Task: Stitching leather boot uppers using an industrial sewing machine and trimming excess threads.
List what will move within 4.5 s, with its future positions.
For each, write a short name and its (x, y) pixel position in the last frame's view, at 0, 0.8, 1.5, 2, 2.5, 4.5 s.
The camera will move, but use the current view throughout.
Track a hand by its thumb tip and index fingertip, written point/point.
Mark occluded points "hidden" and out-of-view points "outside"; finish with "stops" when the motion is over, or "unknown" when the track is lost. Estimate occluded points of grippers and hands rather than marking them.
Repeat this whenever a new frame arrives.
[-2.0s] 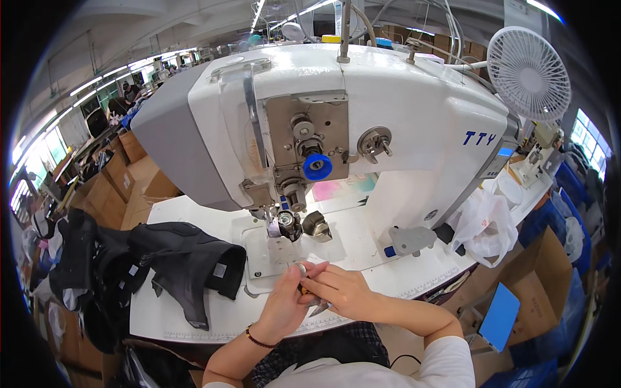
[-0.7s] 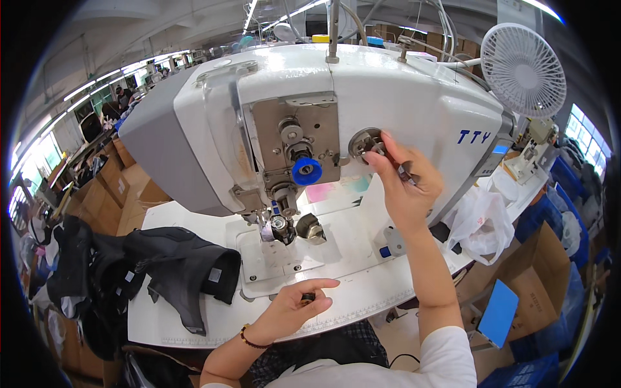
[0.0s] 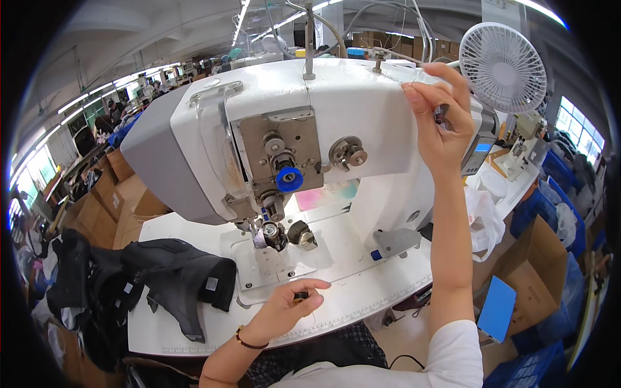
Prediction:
metal thread snips: (441, 113) (420, 183) (373, 201) (406, 179) (410, 187) (431, 156)
strand of dark thread: (416, 78) (380, 177) (349, 176) (369, 193) hidden hidden
left hand: (321, 299)/(327, 289) (314, 275)/(325, 270) (311, 303)/(320, 298) (313, 291)/(323, 283) (339, 260)/(348, 246) (304, 249)/(307, 232)
right hand: (412, 91)/(413, 87) (394, 168)/(386, 152) (350, 180)/(350, 180) (367, 167)/(369, 170) (379, 163)/(379, 163) (420, 151)/(420, 144)

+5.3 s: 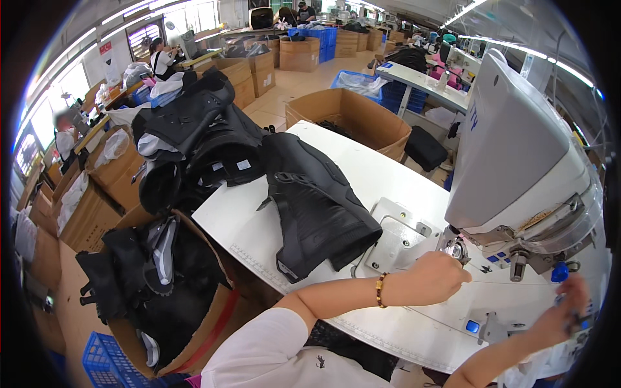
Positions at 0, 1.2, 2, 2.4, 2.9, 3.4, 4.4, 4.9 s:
metal thread snips: (577, 322) hidden (566, 285) (565, 305) (395, 335) (402, 344) (430, 305) (437, 293)
gold bobbin with black thread: hidden hidden hidden hidden hidden (361, 315) (369, 310) (374, 317)
strand of dark thread: hidden (522, 308) (506, 310) hidden hidden hidden hidden hidden
left hand: (454, 282)/(463, 278) (427, 338)/(452, 341) (452, 328)/(468, 330) (426, 351)/(442, 346) (357, 338)/(378, 322) (363, 317)/(373, 305) (369, 309)/(379, 297) (372, 320)/(382, 311)

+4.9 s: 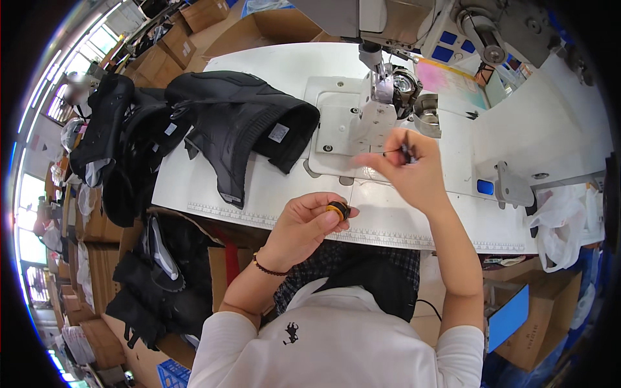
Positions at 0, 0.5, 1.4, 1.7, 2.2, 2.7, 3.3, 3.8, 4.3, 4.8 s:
metal thread snips: (407, 150) (416, 192) (435, 140) (433, 144) (422, 128) (437, 162) (449, 148) (445, 145) (444, 134) (378, 182)
gold bobbin with black thread: (337, 210) (347, 199) (398, 98) (400, 101) (399, 97) (399, 95) hidden hidden hidden hidden
shiny metal bobbin cover: (427, 114) (427, 114) (427, 114) (427, 114) (427, 114) (427, 114) (411, 98) (411, 92) (401, 88) (402, 87)
left hand: (333, 215)/(345, 199) (350, 212)/(348, 183) (382, 188)/(387, 186) (361, 171)/(366, 168) (342, 133)/(354, 134) (342, 204)/(340, 183) (383, 125)/(375, 120) (367, 117)/(366, 113) (377, 143)/(379, 134) (308, 219)/(309, 200)
right hand: (360, 164)/(391, 167) (376, 193)/(375, 172) (420, 135)/(408, 107) (417, 133)/(401, 109) (410, 129)/(411, 106) (427, 156)/(414, 145) (423, 130)/(440, 106) (420, 129)/(435, 106) (421, 123)/(432, 93) (354, 179)/(355, 176)

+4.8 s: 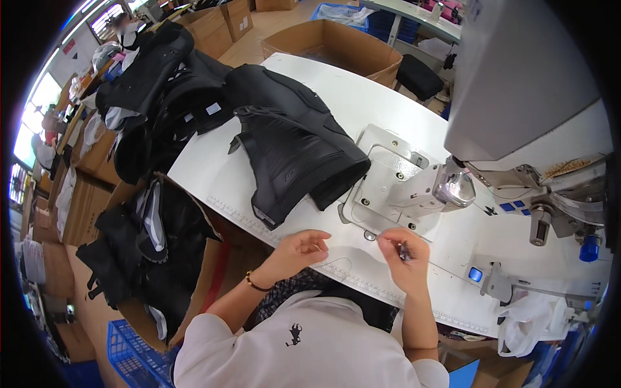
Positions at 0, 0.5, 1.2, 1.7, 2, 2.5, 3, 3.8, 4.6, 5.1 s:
metal thread snips: (403, 252) (376, 252) (411, 242) (426, 140) (402, 151) (379, 161) (394, 213) (442, 231) stops
black leather boot upper: (293, 141) (293, 141) (319, 147) (310, 127) (318, 131) (331, 150) (331, 165) (349, 192) (351, 194) (355, 197)
left hand: (326, 256)/(331, 238) (247, 183)/(258, 185) (377, 186)/(383, 169) (221, 102)/(223, 47) (282, 158)/(315, 103) (337, 143)/(311, 109) (344, 127)/(319, 127) (398, 115)/(410, 108) (397, 123)/(410, 113) (336, 102)/(330, 126)
right hand: (383, 243)/(386, 240) (352, 248)/(353, 246) (394, 229)/(389, 227) (400, 119)/(392, 117) (419, 123)/(426, 122) (377, 153)/(384, 150) (385, 194)/(377, 196) (432, 207)/(421, 203) (430, 213)/(419, 210) (434, 213)/(420, 211)

